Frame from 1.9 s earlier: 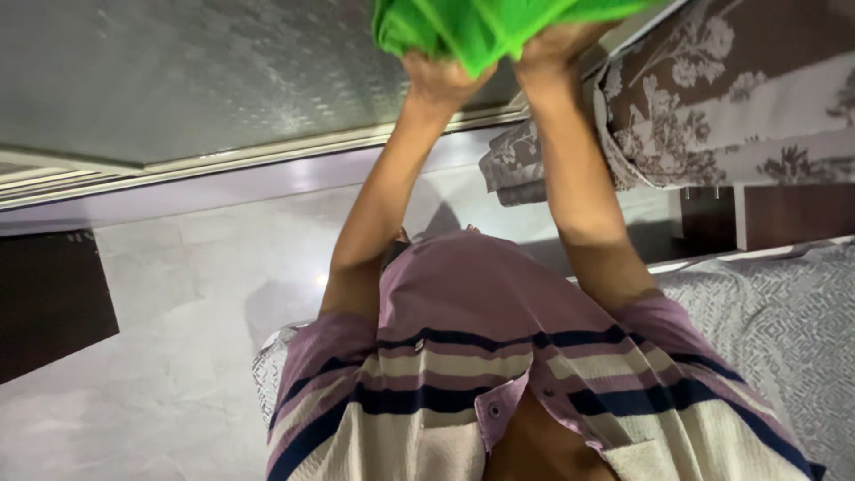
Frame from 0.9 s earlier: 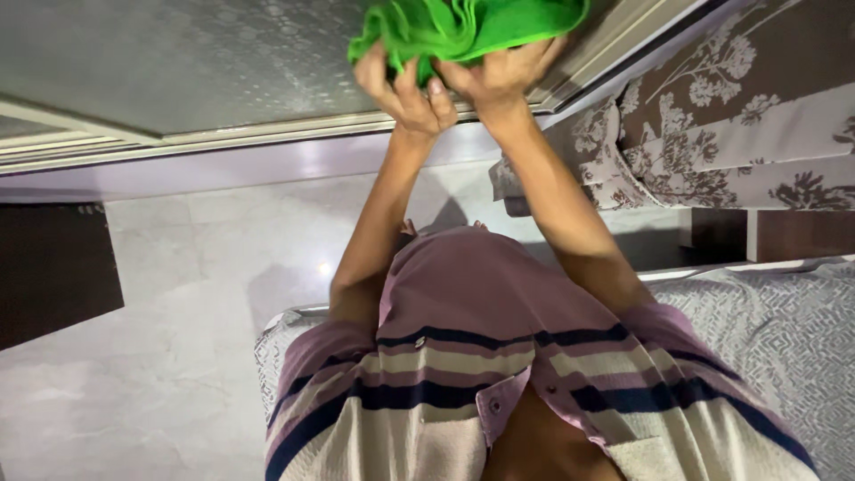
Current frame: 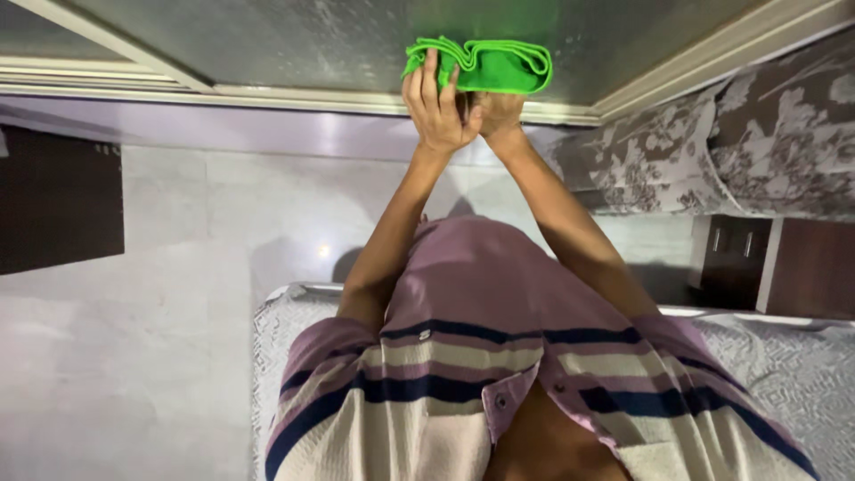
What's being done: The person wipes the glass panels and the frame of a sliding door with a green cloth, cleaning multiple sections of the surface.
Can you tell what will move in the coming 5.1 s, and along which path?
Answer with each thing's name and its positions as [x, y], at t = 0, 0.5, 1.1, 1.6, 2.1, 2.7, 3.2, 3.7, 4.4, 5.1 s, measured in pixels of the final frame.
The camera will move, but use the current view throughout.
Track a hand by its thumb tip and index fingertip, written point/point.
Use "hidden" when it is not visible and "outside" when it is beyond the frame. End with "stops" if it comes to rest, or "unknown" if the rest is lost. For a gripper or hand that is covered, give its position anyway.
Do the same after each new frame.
green cloth: [481, 65] [430, 22] [430, 79] [413, 44] [488, 66] [448, 65] [480, 41] [410, 80] [674, 70] [574, 88]
left hand: [479, 103]/[452, 63] [472, 77]/outside [448, 105]/[414, 76] [452, 71]/[397, 18] [475, 95]/[460, 58] [463, 109]/[424, 66] [401, 90]/[353, 29] [431, 123]/[394, 86] [597, 146]/[613, 109] [577, 137]/[583, 82]
right hand: [462, 77]/[472, 54] [431, 31]/outside [430, 90]/[429, 73] [425, 33]/[435, 4] [470, 74]/[490, 57] [441, 85]/[445, 64] unknown

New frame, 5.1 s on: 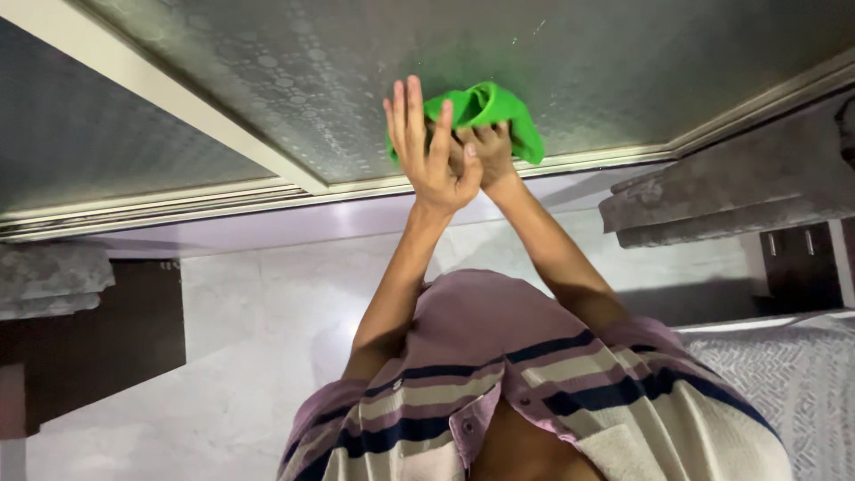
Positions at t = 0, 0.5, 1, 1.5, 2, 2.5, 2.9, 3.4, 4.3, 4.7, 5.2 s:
green cloth: [478, 114] [503, 102] [445, 100] [414, 126] [397, 113] [396, 119] [396, 122] outside outside outside outside
left hand: [468, 144]/[443, 101] [445, 146]/[414, 105] [400, 159]/[361, 122] [382, 157]/[359, 125] [378, 147]/[348, 131] [378, 136]/[345, 127] [367, 127]/[334, 120] [413, 27]/outside outside outside outside
right hand: [441, 132]/[446, 100] [438, 139]/[469, 91] [396, 140]/[403, 104] [388, 155]/[367, 131] [374, 158]/[339, 141] unknown

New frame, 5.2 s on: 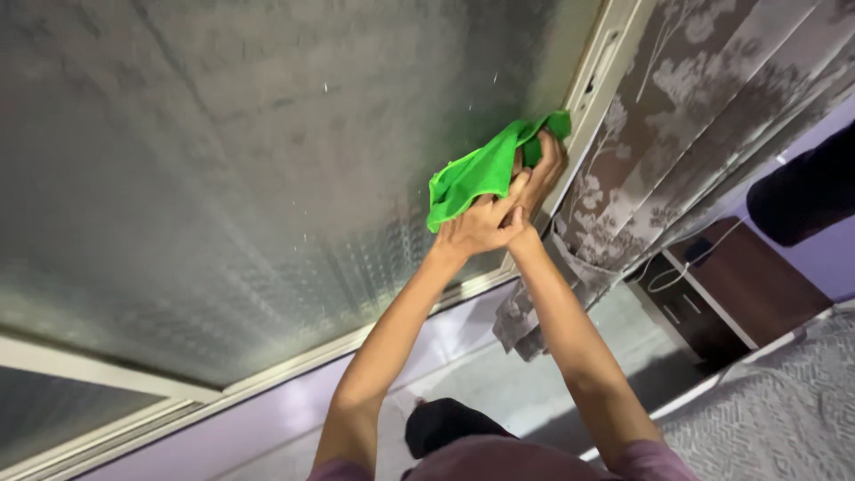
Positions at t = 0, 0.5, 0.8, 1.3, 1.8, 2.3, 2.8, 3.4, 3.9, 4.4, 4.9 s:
green cloth: [492, 168] [535, 37] outside outside outside outside outside outside outside outside [374, 61]
left hand: [521, 211]/[531, 172] [570, 88]/[566, 28] outside outside [479, 3]/outside outside outside outside outside [539, 16]/outside [393, 96]/[375, 53]
right hand: [514, 150]/[545, 130] [541, 34]/outside outside outside outside outside outside outside outside outside [383, 67]/[394, 29]

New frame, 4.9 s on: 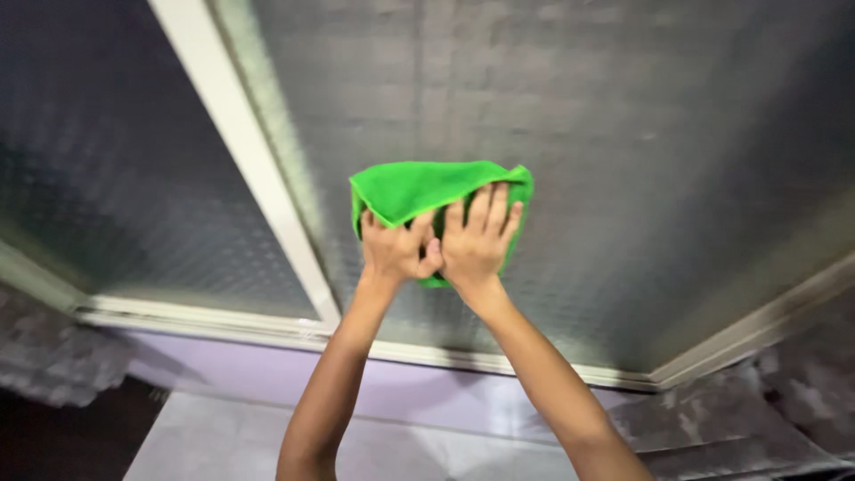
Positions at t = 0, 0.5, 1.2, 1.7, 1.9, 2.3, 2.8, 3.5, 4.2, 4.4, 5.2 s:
green cloth: [436, 203] [364, 246] [461, 301] [520, 351] [504, 403] outside outside outside outside outside outside
left hand: [444, 239]/[440, 196] [374, 277]/[354, 236] [455, 335]/[455, 306] [509, 390]/[513, 370] [491, 434]/[489, 415] outside outside outside outside outside outside
right hand: [443, 212]/[467, 182] [369, 260]/[374, 231] [469, 305]/[487, 287] [521, 348]/[563, 341] [490, 406]/[526, 395] outside/[425, 475] outside outside outside outside outside

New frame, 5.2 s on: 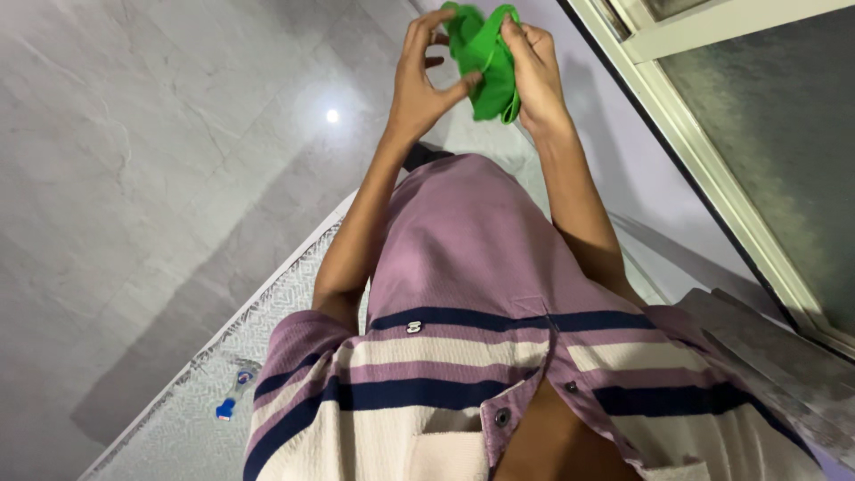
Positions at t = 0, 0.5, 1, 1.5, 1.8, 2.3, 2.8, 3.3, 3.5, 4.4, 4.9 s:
green cloth: [485, 60] [462, 87] [454, 58] [459, 55] [463, 44] [496, 71] [455, 69] [448, 86] [443, 88] outside [434, 6]
left hand: [474, 71]/[453, 24] [434, 53]/[427, 18] [425, 52]/[414, 26] [421, 14]/[422, 29] [459, 26]/[466, 1] [479, 37]/outside [456, 51]/outside [442, 43]/[478, 23] [438, 48]/[474, 30] [380, 9]/outside unknown
right hand: [508, 19]/[495, 45] [483, 73]/[500, 31] [502, 44]/[497, 21] [500, 49]/[493, 48] [500, 62]/[494, 54] [497, 61]/[493, 40] [483, 72]/[479, 25] [477, 69]/outside [458, 67]/[454, 6] [493, 11]/outside unknown

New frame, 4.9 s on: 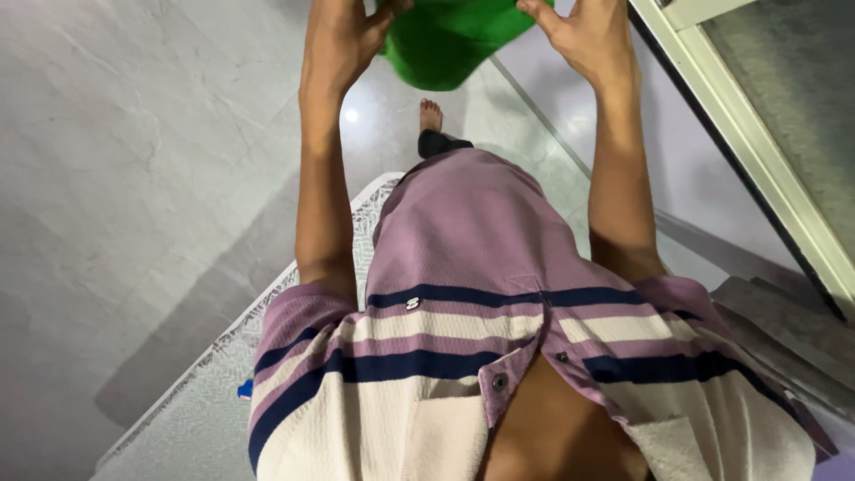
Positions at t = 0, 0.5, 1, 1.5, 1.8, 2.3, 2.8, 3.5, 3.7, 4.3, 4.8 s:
green cloth: [443, 15] [460, 20] [473, 23] [481, 49] [493, 36] [484, 7] [472, 6] [472, 10] [463, 18] [468, 2] [469, 3]

